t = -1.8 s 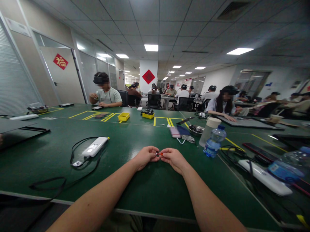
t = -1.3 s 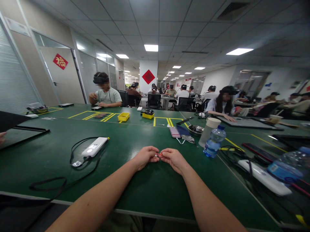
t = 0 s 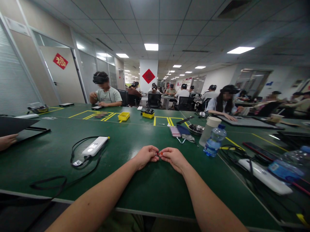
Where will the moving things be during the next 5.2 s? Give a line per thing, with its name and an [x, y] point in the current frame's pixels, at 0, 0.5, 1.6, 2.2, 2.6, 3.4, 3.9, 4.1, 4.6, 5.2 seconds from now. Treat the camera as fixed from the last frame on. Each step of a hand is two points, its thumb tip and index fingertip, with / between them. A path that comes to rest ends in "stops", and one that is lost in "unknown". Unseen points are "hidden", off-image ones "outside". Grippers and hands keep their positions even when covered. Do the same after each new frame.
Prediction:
left hand: [157, 155]/[158, 151] [157, 155]/[158, 151] [159, 157]/[159, 152] [158, 156]/[158, 152] [158, 156]/[160, 152] [158, 152]/[159, 150] [159, 150]/[161, 148] [159, 151]/[161, 148] [159, 151]/[161, 149] [155, 149]/[156, 147]
right hand: [162, 155]/[162, 153] [163, 152]/[162, 153] [161, 155]/[161, 153] [162, 155]/[161, 145] [163, 155]/[160, 147] [164, 152]/[163, 150] [165, 151]/[164, 149] [164, 152]/[163, 150] [164, 152]/[163, 150] [165, 153]/[165, 149]

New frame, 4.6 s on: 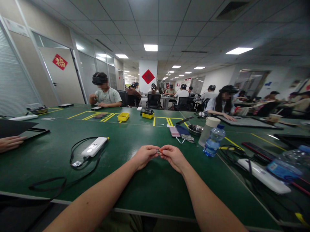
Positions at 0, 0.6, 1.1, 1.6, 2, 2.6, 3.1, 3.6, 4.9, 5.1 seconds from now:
left hand: [158, 151]/[161, 149] [155, 149]/[155, 147] [157, 150]/[158, 148] [157, 151]/[158, 148] [157, 151]/[159, 148] [159, 151]/[159, 148] [159, 153]/[159, 151] [159, 153]/[160, 152] [154, 147]/[156, 149] [160, 157]/[158, 156]
right hand: [163, 152]/[162, 150] [164, 153]/[165, 149] [164, 153]/[164, 146] [165, 153]/[165, 148] [166, 152]/[166, 148] [165, 150]/[163, 148] [162, 152]/[162, 152] [162, 152]/[162, 152] [159, 151]/[161, 142] [161, 151]/[161, 144]

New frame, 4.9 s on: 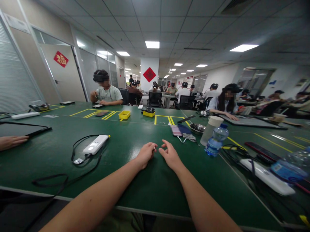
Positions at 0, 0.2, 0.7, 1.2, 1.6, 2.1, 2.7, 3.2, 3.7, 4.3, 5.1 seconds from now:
small silver metal part: [155, 148] hidden hidden hidden hidden hidden [162, 159] [160, 155] [159, 152] stops
small red plastic part: hidden hidden hidden hidden hidden [170, 162] [170, 162] [166, 156] [162, 151] [163, 148] [159, 152]
left hand: [156, 146]/[158, 147] [162, 156]/[159, 154] [137, 141]/[136, 141] [122, 135]/[120, 136] [131, 133]/[133, 138] [162, 151]/[163, 146] [160, 162]/[169, 157] [154, 157]/[159, 155] [159, 151]/[161, 147] [160, 151]/[160, 148] [158, 148]/[160, 149]
right hand: [161, 150]/[162, 141] [162, 150]/[162, 143] [164, 149]/[163, 148] [164, 149]/[162, 151] [167, 146]/[162, 149] [173, 154]/[170, 153] [169, 154]/[166, 153] [163, 164]/[164, 163] [164, 152]/[163, 150] [166, 152]/[165, 148] [166, 148]/[164, 150]

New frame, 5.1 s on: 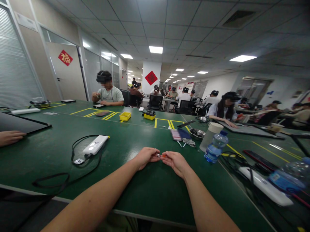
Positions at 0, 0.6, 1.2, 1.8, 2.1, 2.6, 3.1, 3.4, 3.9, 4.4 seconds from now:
left hand: [158, 151]/[160, 152] [157, 151]/[160, 153] [158, 151]/[161, 153] [157, 149]/[161, 152] [158, 152]/[161, 153] [160, 156]/[162, 153] [159, 157]/[161, 152] [158, 153]/[161, 150] [159, 154]/[161, 152] [161, 158]/[162, 153]

